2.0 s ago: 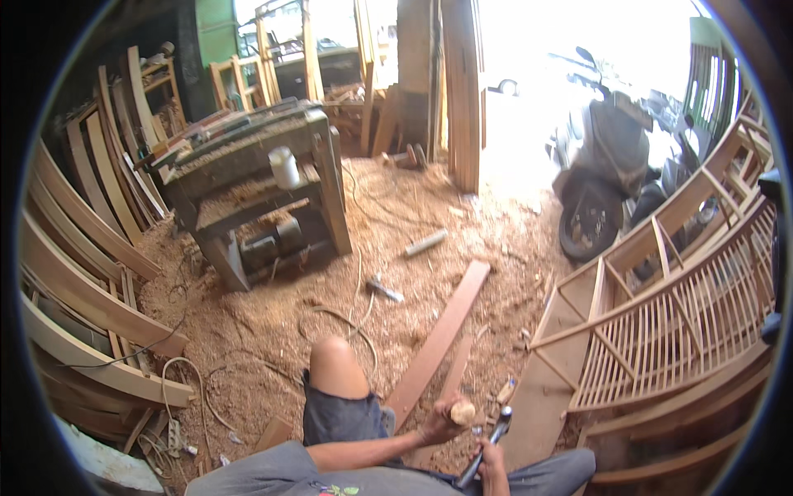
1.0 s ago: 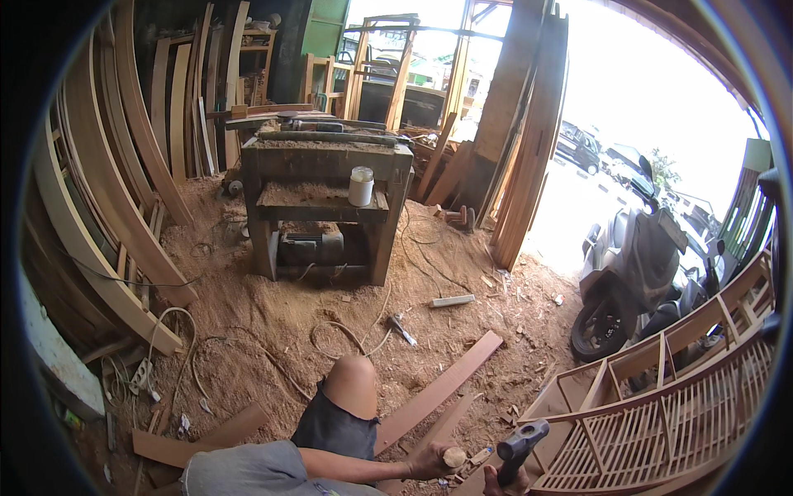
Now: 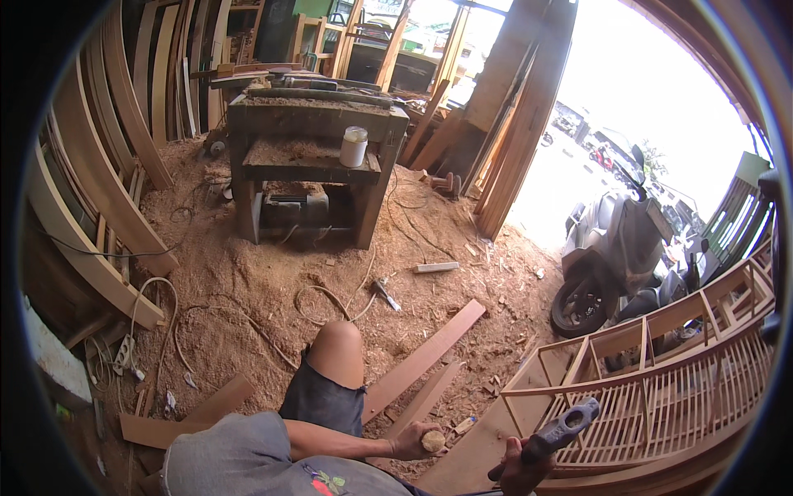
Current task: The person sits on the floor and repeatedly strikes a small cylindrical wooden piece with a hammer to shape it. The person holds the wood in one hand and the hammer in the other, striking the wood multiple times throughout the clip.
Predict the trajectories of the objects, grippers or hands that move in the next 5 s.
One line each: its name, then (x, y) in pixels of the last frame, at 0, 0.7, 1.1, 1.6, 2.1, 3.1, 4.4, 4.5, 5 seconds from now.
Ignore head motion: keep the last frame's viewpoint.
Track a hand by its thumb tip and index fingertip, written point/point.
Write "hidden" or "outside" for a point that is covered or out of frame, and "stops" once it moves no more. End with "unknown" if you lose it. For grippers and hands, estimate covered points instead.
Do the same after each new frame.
wooden-handled chisel: (430, 443) (431, 431) (410, 455) (436, 405) (433, 403) (443, 396) (430, 402) stops
steel hammer with dark handle: (545, 443) (500, 441) (495, 454) (536, 457) (485, 408) (504, 412) (459, 428) (459, 440) (451, 463)
left hand: (446, 450)/(441, 439) (444, 440)/(439, 428) (432, 459)/(431, 448) (450, 420)/(444, 411) (445, 412)/(446, 404) (460, 409)/(455, 407) (451, 405)/(448, 395) (454, 405)/(447, 395) (456, 395)/(446, 398)
right hand: (515, 439)/(515, 447) (475, 453)/(479, 453) (470, 457)/(472, 460) (503, 454)/(503, 462) (473, 433)/(479, 435) (483, 429)/(488, 433) (442, 441)/(449, 446) (441, 448)/(444, 452) (450, 449)/(448, 455)

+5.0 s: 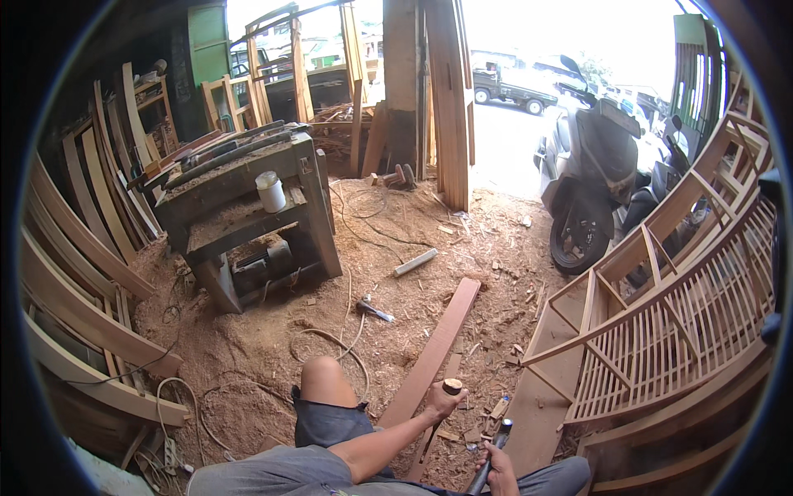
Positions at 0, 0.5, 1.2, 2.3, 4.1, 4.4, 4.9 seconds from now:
wooden-handled chisel: (444, 404) (450, 408) (451, 400) (446, 400) (442, 399) (443, 394) (428, 390)
steel hammer with dark handle: (492, 454) (495, 457) (495, 464) (486, 469) (486, 466) stops
left hand: (468, 388)/(459, 393) (474, 397)/(464, 397) (473, 389)/(464, 390) (471, 386)/(462, 389) (461, 389)/(454, 395) (476, 379)/(465, 380) (453, 380)/(444, 383)

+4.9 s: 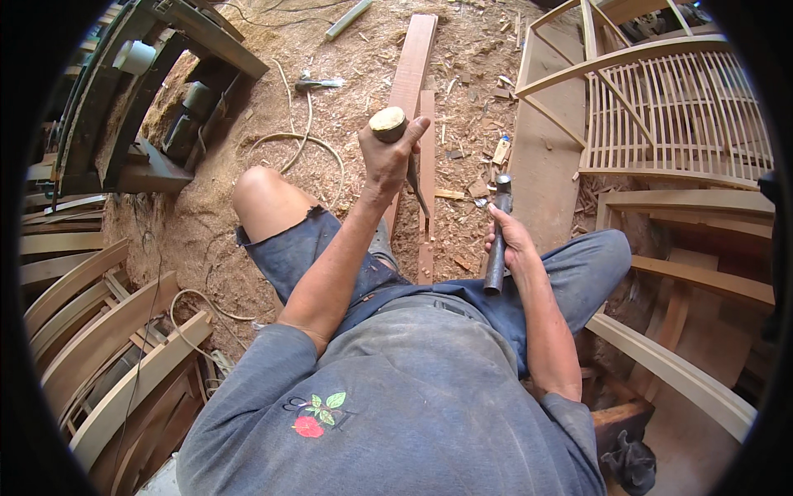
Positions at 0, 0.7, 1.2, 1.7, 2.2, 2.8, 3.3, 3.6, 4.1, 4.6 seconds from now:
wooden-handled chisel: (398, 144) (397, 154) (428, 186) (429, 198) (435, 207) (427, 174) (426, 169) (431, 153) (428, 154) (423, 157)
steel hammer with dark handle: (499, 229) (502, 229) (502, 226) (448, 185) (471, 171) (449, 151) (451, 160) (506, 201) (513, 229) (508, 231)
left hand: (427, 120)/(417, 128) (425, 133)/(418, 143) (459, 179)/(438, 171) (453, 181)/(443, 161) (458, 199)/(446, 192) (450, 151)/(445, 147) (448, 164)/(439, 158) (450, 133)/(445, 137) (446, 135)/(442, 137) (443, 137)/(437, 144)
right hand: (490, 203)/(493, 217) (493, 205)/(495, 216) (488, 207)/(492, 218) (469, 212)/(479, 203) (481, 203)/(489, 193) (483, 186)/(487, 172) (470, 196)/(476, 187) (489, 220)/(499, 220) (495, 233)/(503, 236) (490, 234)/(499, 237)

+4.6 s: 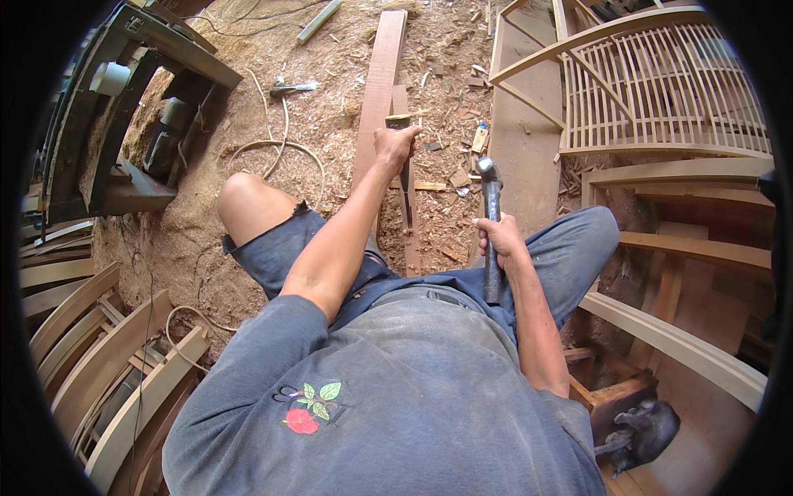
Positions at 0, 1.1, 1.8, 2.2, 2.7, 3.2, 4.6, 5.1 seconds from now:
wooden-handled chisel: (401, 151) (371, 160) (389, 177) (405, 193) (409, 200) (414, 200) (372, 181) (436, 189)
steel hammer with dark handle: (492, 217) (490, 218) (490, 214) (491, 163) (652, 152) (600, 146) (492, 228) (494, 210)
left hand: (419, 130)/(414, 137) (397, 147)/(384, 139) (423, 175)/(408, 174) (439, 202)/(417, 188) (441, 209)/(426, 198) (445, 208)/(427, 195) (395, 168)/(386, 172) (461, 193)/(444, 181)
right hand: (474, 221)/(483, 224) (473, 223)/(483, 226) (473, 220)/(482, 224) (465, 212)/(480, 207) (531, 166)/(550, 174) (525, 181)/(534, 184) (476, 218)/(482, 221) (474, 210)/(483, 213)

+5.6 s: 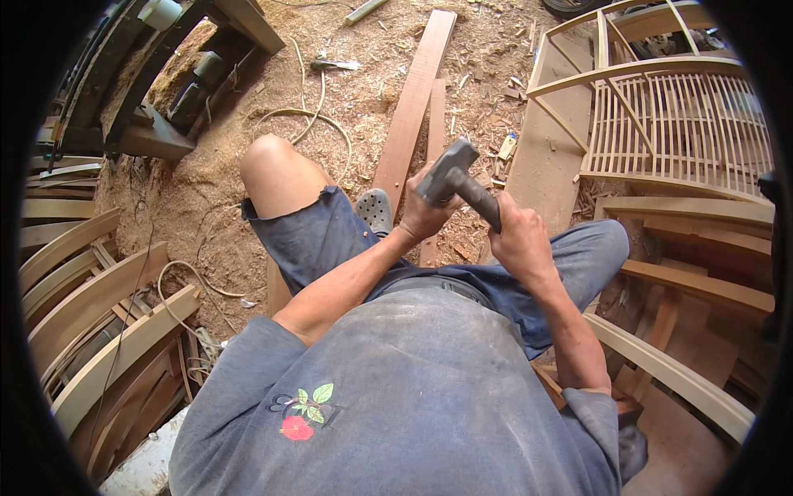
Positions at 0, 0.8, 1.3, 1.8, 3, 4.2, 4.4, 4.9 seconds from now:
wooden-handled chisel: (439, 198) (444, 184) (439, 198) (440, 217) (437, 165) (434, 161) (438, 168) (425, 115)
steel hammer with dark handle: (470, 191) (527, 152) (482, 193) (514, 226) (540, 176) (507, 195) (513, 212) (514, 223)
left hand: (468, 192)/(457, 170) (471, 197)/(456, 187) (466, 201)/(456, 184) (468, 225)/(454, 208) (461, 170)/(451, 162) (462, 167)/(452, 161) (464, 170)/(454, 167) (452, 122)/(437, 99)
right hand: (494, 221)/(502, 212) (515, 204)/(525, 201) (494, 228)/(499, 218) (497, 226)/(504, 231) (515, 185)/(525, 189) (493, 217)/(502, 216) (495, 220)/(501, 221) (498, 219)/(506, 222)

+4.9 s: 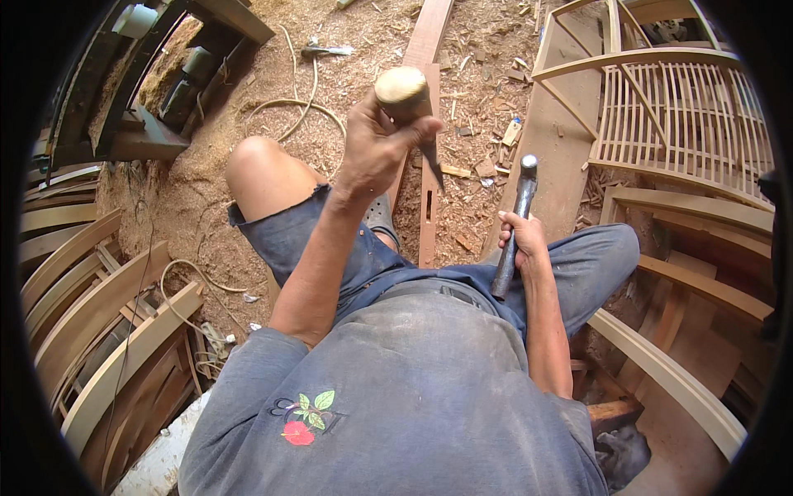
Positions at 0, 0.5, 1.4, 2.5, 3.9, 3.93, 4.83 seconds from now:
wooden-handled chisel: (413, 112) (401, 153) (432, 169) (442, 186) (436, 207) (435, 201) (384, 119)
steel hammer with dark handle: (518, 217) (513, 219) (667, 146) (749, 197) (483, 208) (493, 204) (517, 216)
left hand: (444, 118)/(426, 91) (424, 142)/(418, 148) (452, 169)/(442, 164) (473, 204)/(460, 190) (461, 221)/(457, 193) (463, 208)/(456, 187) (437, 122)/(416, 110)
right hand: (501, 213)/(509, 216) (498, 216)/(505, 217) (569, 141)/(582, 144) (681, 166)/(698, 175) (484, 233)/(492, 221) (486, 230)/(494, 220) (500, 212)/(507, 215)

